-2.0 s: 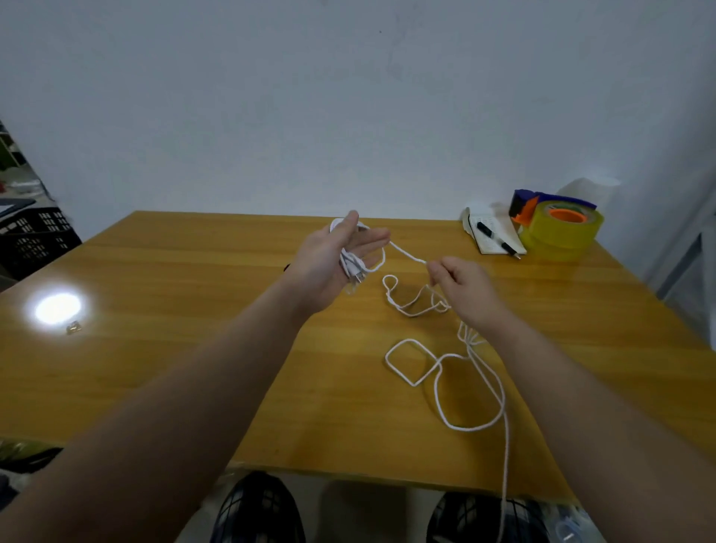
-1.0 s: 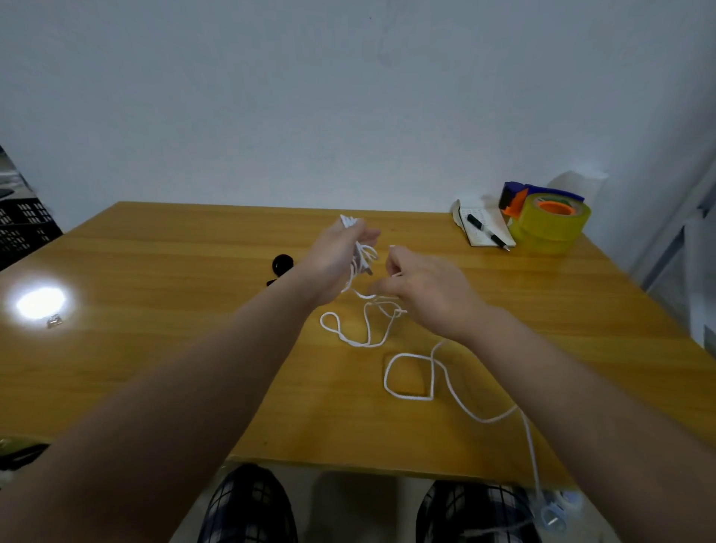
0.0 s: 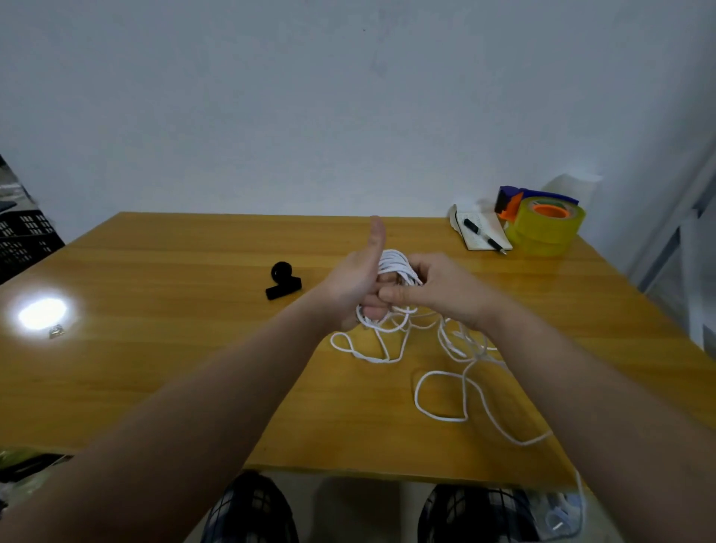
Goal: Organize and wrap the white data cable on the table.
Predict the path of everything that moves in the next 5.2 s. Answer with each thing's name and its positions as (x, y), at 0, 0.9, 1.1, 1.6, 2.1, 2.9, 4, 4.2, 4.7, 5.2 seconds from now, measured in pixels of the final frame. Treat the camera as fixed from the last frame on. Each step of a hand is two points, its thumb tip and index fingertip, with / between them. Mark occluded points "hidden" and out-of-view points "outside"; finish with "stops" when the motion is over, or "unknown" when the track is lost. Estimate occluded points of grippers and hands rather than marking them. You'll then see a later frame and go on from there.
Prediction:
white data cable: (396, 302) (399, 306) (395, 310) (394, 315) (333, 282) (374, 285) (347, 255) (362, 263) (383, 293) (401, 304)
left hand: (386, 214)/(385, 279) (384, 247)/(392, 269) (401, 242)/(387, 268) (407, 269)/(379, 289) (329, 233)/(328, 253) (358, 218)/(353, 262) (334, 226)/(337, 234) (356, 237)/(358, 241) (392, 220)/(399, 297) (388, 212)/(378, 259)
right hand: (379, 295)/(379, 284) (402, 259)/(409, 270) (397, 258)/(407, 280) (415, 247)/(439, 279) (441, 267)/(458, 296) (422, 253)/(423, 272) (389, 323)/(384, 324) (367, 323)/(367, 330) (384, 259)/(396, 272) (405, 257)/(380, 268)

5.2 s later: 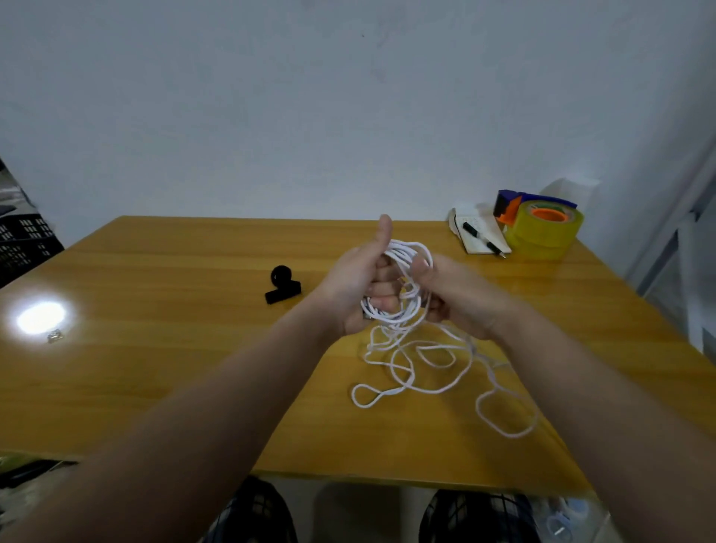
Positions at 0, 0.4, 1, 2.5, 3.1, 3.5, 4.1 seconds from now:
white data cable: (401, 308) (396, 310) (379, 310) (364, 281) (366, 270) (385, 307) (389, 291)
left hand: (387, 216)/(377, 263) (385, 224)/(379, 263) (361, 243)/(364, 282) (349, 237)/(366, 250) (364, 240)/(372, 244) (395, 285)/(404, 296) (412, 298)/(380, 309)
right hand: (404, 261)/(380, 272) (380, 274)/(393, 295) (378, 279)/(382, 275) (412, 262)/(413, 282) (401, 318)/(354, 303) (385, 295)/(395, 291) (415, 313)/(408, 282)

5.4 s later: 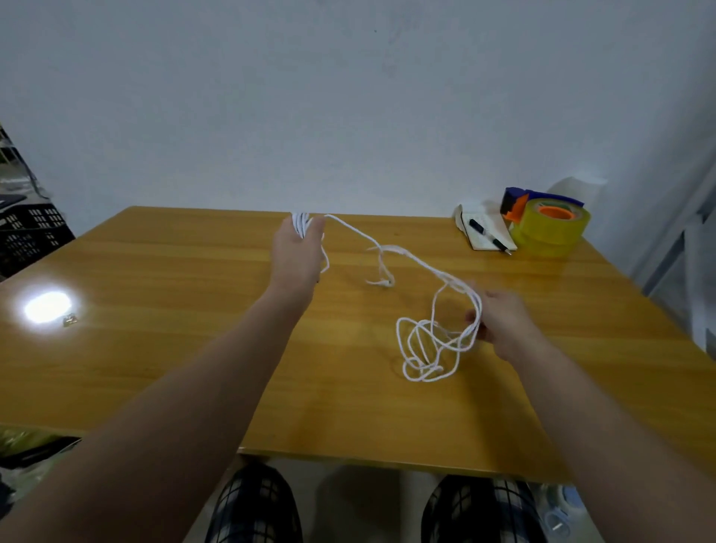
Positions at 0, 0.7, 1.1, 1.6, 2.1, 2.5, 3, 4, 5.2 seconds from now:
white data cable: (386, 252) (331, 238) (354, 266) (374, 283) (373, 285) (348, 259) (352, 263) (375, 298) (393, 305)
left hand: (319, 215)/(321, 226) (309, 195)/(309, 211) (337, 221)/(330, 242) (357, 226)/(357, 259) (381, 232)/(400, 248) (338, 223)/(358, 225) (347, 236)/(349, 240) (393, 239)/(371, 292) (382, 226)/(376, 280)
right hand: (467, 281)/(461, 304) (392, 283)/(412, 282) (439, 261)/(433, 250) (412, 232)/(405, 233) (406, 254)/(411, 262) (397, 304)/(377, 294) (386, 306)/(365, 295) (408, 249)/(408, 264) (407, 249)/(397, 283)

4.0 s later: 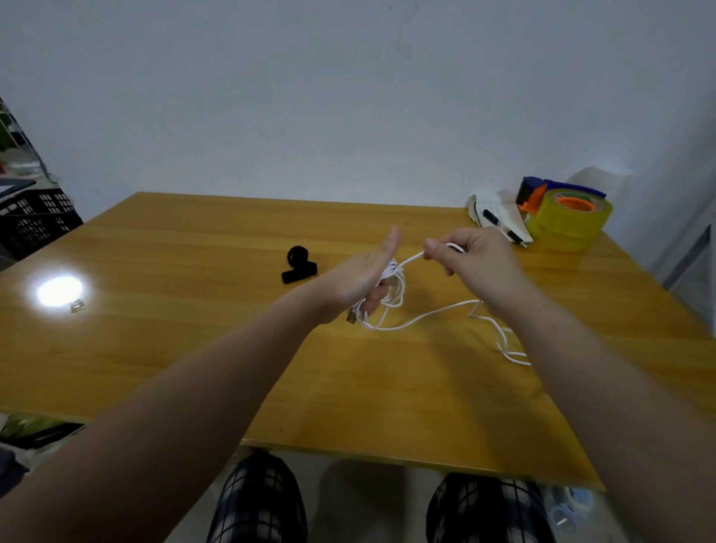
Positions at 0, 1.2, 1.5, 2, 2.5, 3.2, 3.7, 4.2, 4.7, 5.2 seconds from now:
white data cable: (387, 291) (406, 298) (405, 300) (396, 300) (380, 290) (357, 270) (373, 294) (384, 303) (395, 293) (359, 265)
left hand: (408, 229)/(383, 285) (396, 215)/(389, 272) (411, 254)/(427, 281) (407, 236)/(388, 268) (380, 246)/(369, 263) (346, 238)/(356, 248) (387, 266)/(392, 285) (415, 265)/(406, 291) (393, 239)/(375, 273) (351, 227)/(363, 226)
right hand: (423, 240)/(423, 256) (422, 240)/(411, 275) (433, 228)/(426, 277) (400, 247)/(381, 265) (429, 260)/(425, 280) (405, 318)/(400, 315) (385, 297)/(386, 294) (411, 275)/(438, 276) (417, 267)/(436, 297) (424, 286)/(415, 269)

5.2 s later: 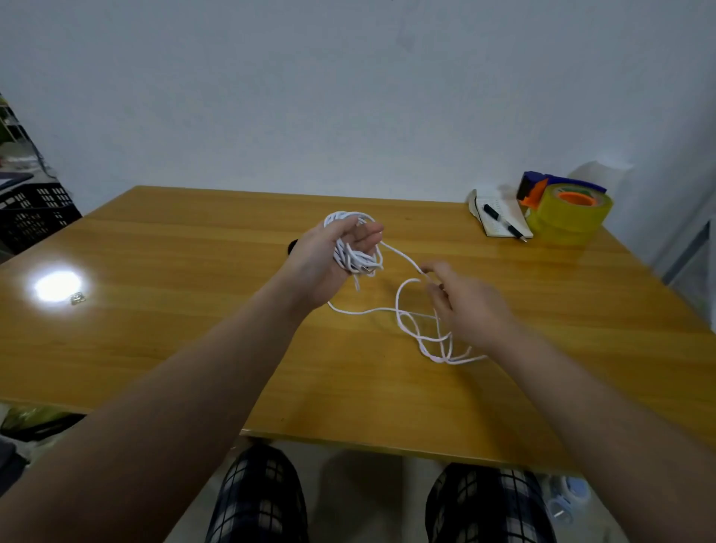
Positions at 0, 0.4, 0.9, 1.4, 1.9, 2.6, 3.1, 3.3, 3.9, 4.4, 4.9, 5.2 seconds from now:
white data cable: (360, 257) (379, 244) (362, 260) (408, 319) (412, 299) (397, 301) (355, 279) (371, 287) (375, 304) (382, 253) (368, 246) (399, 266)
left hand: (353, 219)/(365, 218) (376, 205)/(390, 207) (365, 221)/(359, 231) (419, 247)/(399, 293) (422, 283)/(398, 289) (411, 285)/(382, 303) (342, 262)/(329, 283) (373, 263)/(354, 282) (389, 265)/(364, 282) (385, 212)/(398, 215) (383, 242)/(377, 248) (406, 277)/(396, 279)
right hand: (425, 278)/(416, 262) (412, 302)/(396, 289) (412, 303)/(393, 298) (408, 285)/(415, 285) (424, 282)/(413, 278) (449, 236)/(439, 253) (461, 287)/(476, 299) (443, 240)/(449, 231) (443, 232)/(445, 262) (425, 309)/(430, 306) (404, 321)/(387, 316) (412, 303)/(396, 293)

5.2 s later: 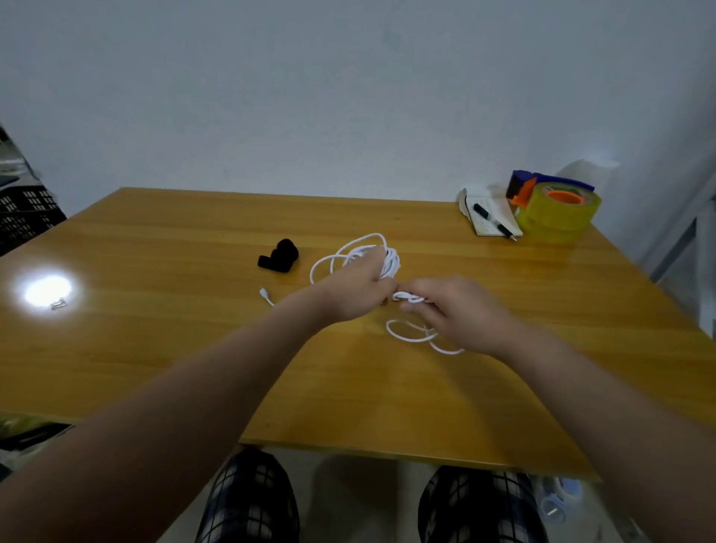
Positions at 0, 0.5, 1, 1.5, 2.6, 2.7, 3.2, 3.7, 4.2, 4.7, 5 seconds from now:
white data cable: (385, 266) (389, 281) (379, 280) (382, 268) (377, 279) (383, 284) (355, 275) (342, 288) (361, 274) (364, 243) (377, 236)
left hand: (393, 277)/(382, 280) (403, 290)/(390, 293) (385, 301)/(385, 291) (400, 275)/(392, 281) (417, 287)/(380, 297) (424, 287)/(384, 304) (354, 226)/(337, 251) (344, 249)/(326, 277) (356, 209)/(363, 247) (351, 205)/(368, 212) (383, 208)/(387, 215)
right hand: (398, 304)/(383, 294) (421, 279)/(414, 285) (411, 291)/(418, 297) (409, 277)/(405, 273) (416, 262)/(415, 278) (413, 252)/(405, 256) (437, 254)/(426, 250) (446, 222)/(428, 236) (434, 274)/(435, 280) (398, 332)/(400, 337) (376, 323)/(365, 312)

